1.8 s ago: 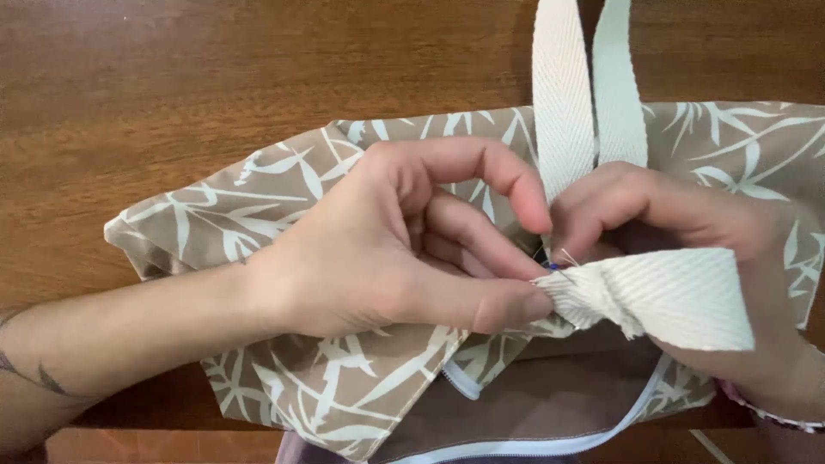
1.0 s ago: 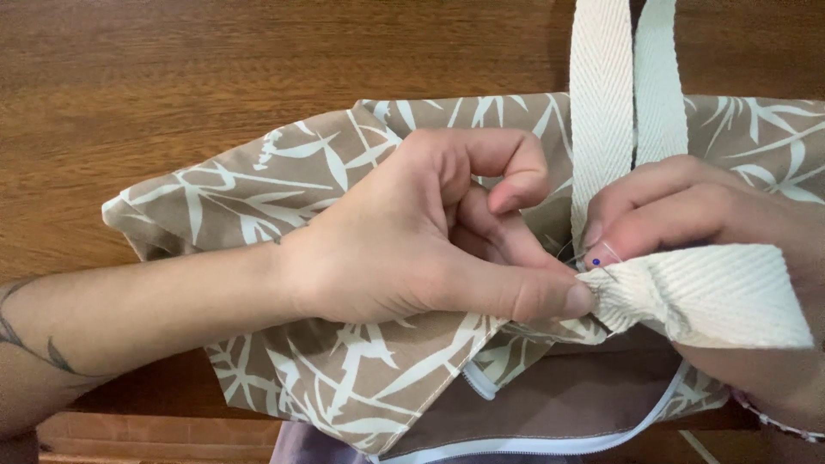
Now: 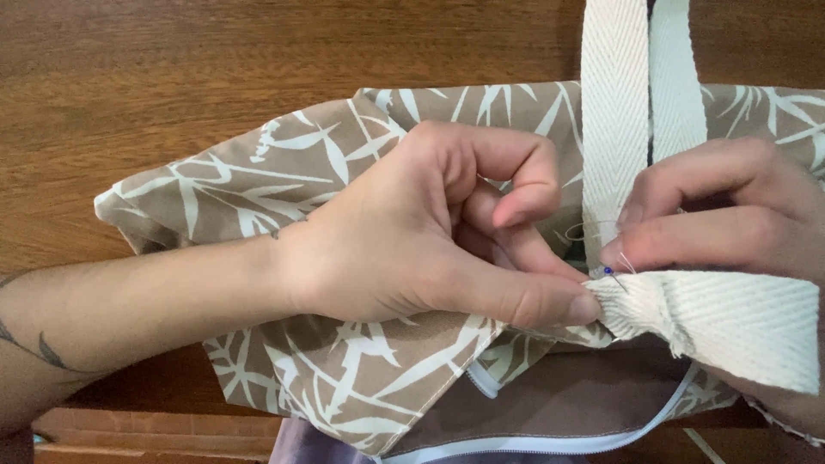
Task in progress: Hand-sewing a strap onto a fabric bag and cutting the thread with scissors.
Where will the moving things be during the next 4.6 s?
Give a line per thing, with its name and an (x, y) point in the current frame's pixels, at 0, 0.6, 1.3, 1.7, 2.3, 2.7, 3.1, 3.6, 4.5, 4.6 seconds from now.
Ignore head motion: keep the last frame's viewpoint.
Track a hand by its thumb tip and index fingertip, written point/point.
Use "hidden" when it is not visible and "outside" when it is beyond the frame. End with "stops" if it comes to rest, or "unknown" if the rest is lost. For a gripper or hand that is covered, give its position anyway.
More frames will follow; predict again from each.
brown leaf-print fabric bag: (492, 262) (489, 262) (522, 277) (540, 285) (524, 276) (522, 267) (518, 265) (521, 258) stops
cream herringbone strap: (638, 204) (635, 202) (682, 167) (697, 142) (696, 162) (694, 157) (688, 157) (692, 152) (686, 155) (686, 156)
sewing needle with thread: (606, 268) (624, 301) (652, 351) (662, 336) (674, 318) (639, 306) (631, 300) (666, 292) (651, 290) (652, 289)
left hand: (583, 317)/(485, 230) (579, 312)/(481, 221) (589, 325)/(498, 261) (595, 321)/(496, 253) (599, 306)/(527, 249) (596, 306)/(499, 237) (593, 302)/(495, 236) (590, 294)/(481, 210) (586, 295)/(474, 207) (584, 295)/(471, 206)
right hand: (605, 253)/(621, 286) (682, 296)/(612, 252) (670, 192)/(664, 190) (618, 327)/(614, 285) (663, 333)/(685, 305) (624, 318)/(653, 294) (622, 307)/(644, 291) (635, 331)/(675, 294) stops

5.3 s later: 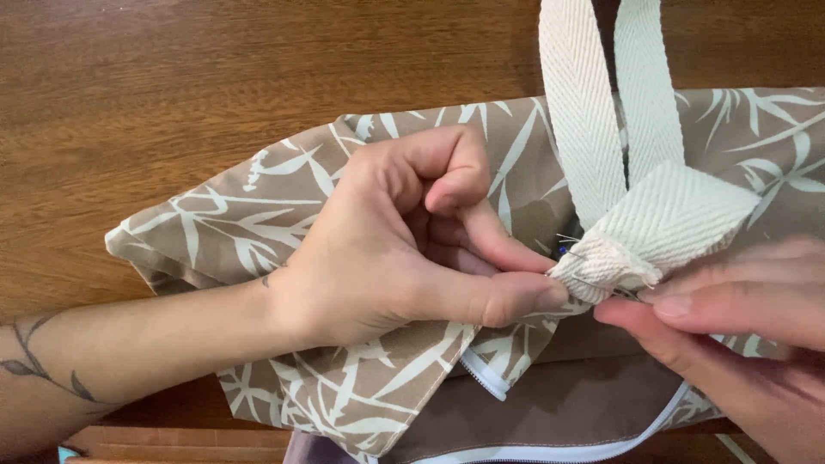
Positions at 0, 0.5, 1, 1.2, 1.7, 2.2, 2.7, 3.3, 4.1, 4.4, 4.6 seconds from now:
brown leaf-print fabric bag: (483, 271) (484, 270) (486, 271) (487, 270) (487, 270) (484, 269) (483, 269) (483, 264) (497, 257) stops
cream herringbone strap: (627, 168) (627, 168) (626, 168) (626, 169) (626, 168) (625, 167) (624, 168) (623, 170) (636, 174) stops
sewing needle with thread: (616, 293) (612, 288) (610, 285) (609, 284) (609, 284) (608, 283) (606, 285) (587, 286) (585, 292) (585, 298) (581, 303)
left hand: (550, 302)/(435, 222) (549, 303)/(436, 219) (545, 301)/(434, 218) (548, 303)/(432, 217) (546, 300)/(435, 216) (546, 300)/(434, 216) (544, 303)/(434, 220) (548, 306)/(434, 231) (554, 295)/(441, 303) (559, 281)/(455, 317) (559, 304)/(547, 302)
right hand: (607, 321)/(671, 302) (608, 322)/(677, 308) (604, 316)/(674, 316) (601, 323)/(666, 322) (599, 325)/(667, 318) (601, 332)/(662, 317) (607, 315)/(641, 292) (630, 311)/(615, 296) (616, 301)/(601, 296) (614, 307)/(602, 301) (594, 325)/(593, 295)

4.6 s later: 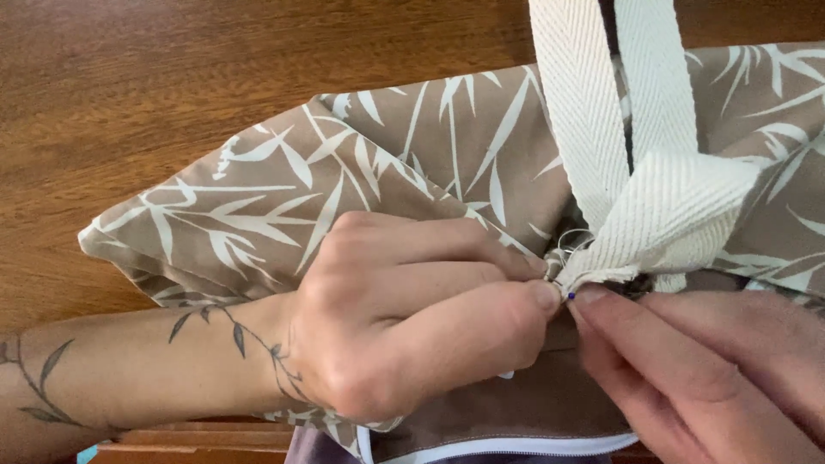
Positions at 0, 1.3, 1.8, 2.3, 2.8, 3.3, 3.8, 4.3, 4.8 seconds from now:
brown leaf-print fabric bag: (480, 247) (510, 253) (508, 257) (503, 253) (499, 250) (500, 248) (489, 251) (448, 267) (444, 268)
cream herringbone strap: (632, 155) (645, 174) (640, 197) (638, 181) (633, 179) (633, 176) (628, 179) (585, 196) (580, 194)
sewing needle with thread: (574, 295) hidden hidden hidden (665, 327) (660, 341) (630, 317) (599, 293) (602, 305)
left hand: (541, 301)/(530, 298) (532, 380)/(505, 379) (527, 416)/(477, 398) (502, 417)/(488, 395) (500, 407)/(513, 379) (517, 395)/(492, 388) (559, 381)/(518, 372) (561, 348)/(456, 226) (556, 363)/(449, 221)
right hand: (594, 316)/(591, 285) (759, 354)/(747, 333) unknown

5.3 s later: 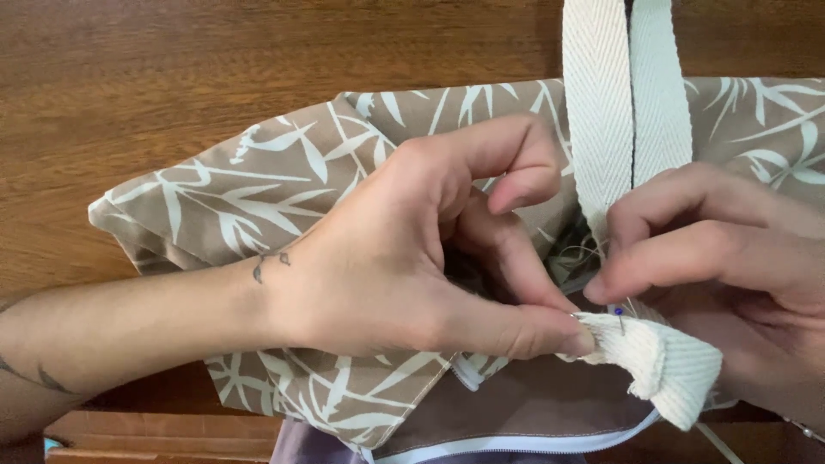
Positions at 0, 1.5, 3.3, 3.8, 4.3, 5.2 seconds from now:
brown leaf-print fabric bag: (487, 263) (501, 393) (413, 251) (423, 257) (435, 260) (440, 262)
cream herringbone strap: (627, 200) (790, 222) (612, 128) (617, 99) (625, 98) (634, 99)
sewing needle with thread: (601, 304) hidden hidden (557, 358) (554, 357) (558, 368)
left hand: (582, 351)/(490, 216) (529, 391)/(406, 361) (487, 305)/(493, 286) (486, 335)/(509, 301) (494, 332)/(518, 296) (480, 331)/(515, 277)

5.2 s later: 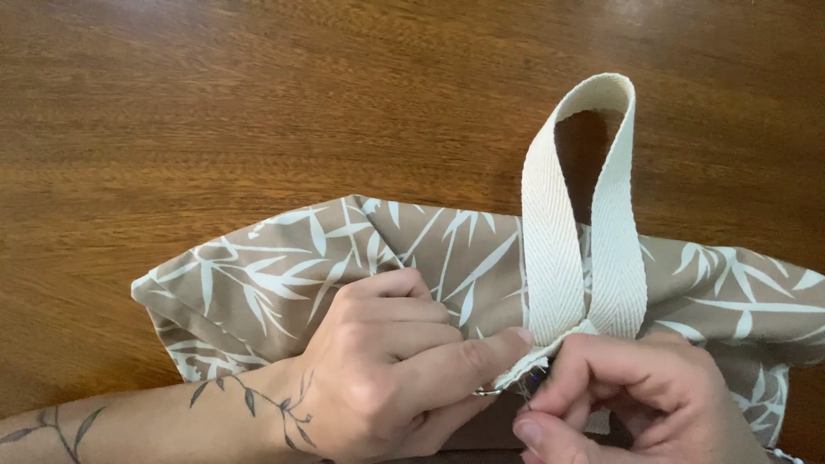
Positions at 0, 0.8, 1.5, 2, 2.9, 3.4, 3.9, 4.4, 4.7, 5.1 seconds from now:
brown leaf-print fabric bag: (470, 329) (473, 331) (474, 334) (484, 355) (475, 375) (473, 372) (489, 386) (487, 382) (484, 378) (473, 370)
cream herringbone strap: (583, 245) (582, 247) (593, 252) (598, 266) (595, 285) (591, 279) (600, 298) (597, 292) (592, 291) (584, 283)
sewing needle with thread: (526, 396) (525, 403) (513, 404) (509, 395) (609, 354) (653, 328) (807, 197) (797, 202) (624, 305) (614, 324)
left hand: (503, 374)/(521, 338) (503, 374)/(520, 344) (510, 373)/(528, 346) (515, 384)/(527, 350) (516, 387)/(541, 361) (517, 402)/(544, 396) (532, 417)/(534, 395) (534, 418)/(532, 393) (535, 403)/(534, 378) (525, 373)/(525, 363)
right hand: (515, 426)/(549, 442) (517, 431)/(543, 448) (504, 432)/(545, 455) (502, 422)/(522, 433) (621, 387)/(594, 342) (664, 326)/(631, 336) (800, 237)/(751, 198) (805, 220)/(774, 214) (656, 304)/(629, 300) (639, 344)/(598, 339)

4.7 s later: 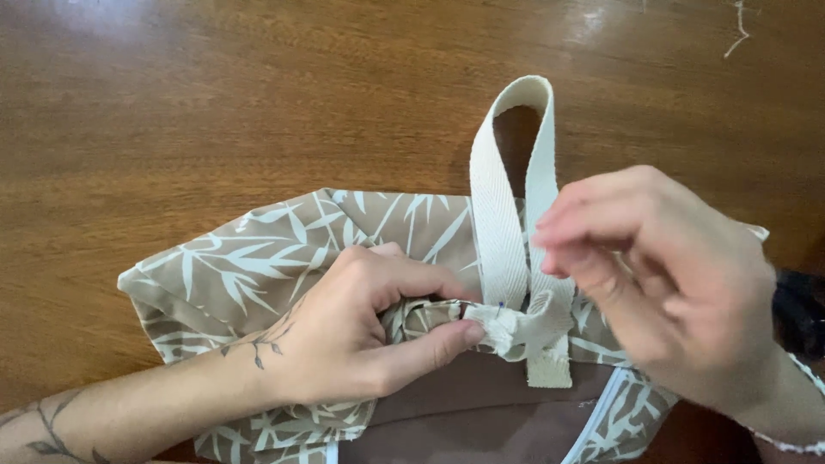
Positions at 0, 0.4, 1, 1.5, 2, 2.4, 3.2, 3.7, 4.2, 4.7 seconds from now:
brown leaf-print fabric bag: (438, 320) (428, 313) (424, 311) (426, 312) (422, 313) (424, 326) (429, 335) (431, 335) (431, 312) (424, 290)
cream herringbone strap: (518, 238) (510, 231) (508, 227) (507, 227) (516, 226) (518, 239) (521, 250) (522, 251) (516, 232) (508, 217)
sewing needle with thread: (541, 245) (535, 261) (526, 283) (509, 315) (501, 354) (574, 277) (768, 111) outside (630, 226) (494, 339)
left hand: (479, 333)/(481, 318) (468, 307)/(472, 305) (466, 306)/(472, 300) (461, 307)/(465, 300) (471, 325)/(473, 304) (475, 336)/(481, 322) (476, 345)/(487, 328) (470, 350)/(478, 338) (486, 363)/(492, 333) (472, 352)/(484, 343)
right hand: (563, 240)/(546, 241) (555, 274)/(523, 274) (534, 292)/(504, 297) (543, 292)/(514, 316) (534, 340)/(520, 340) (582, 272)/(566, 264) (713, 124)/(733, 130) (784, 73)/(800, 83) (584, 239)/(558, 265) (521, 324)/(500, 329)

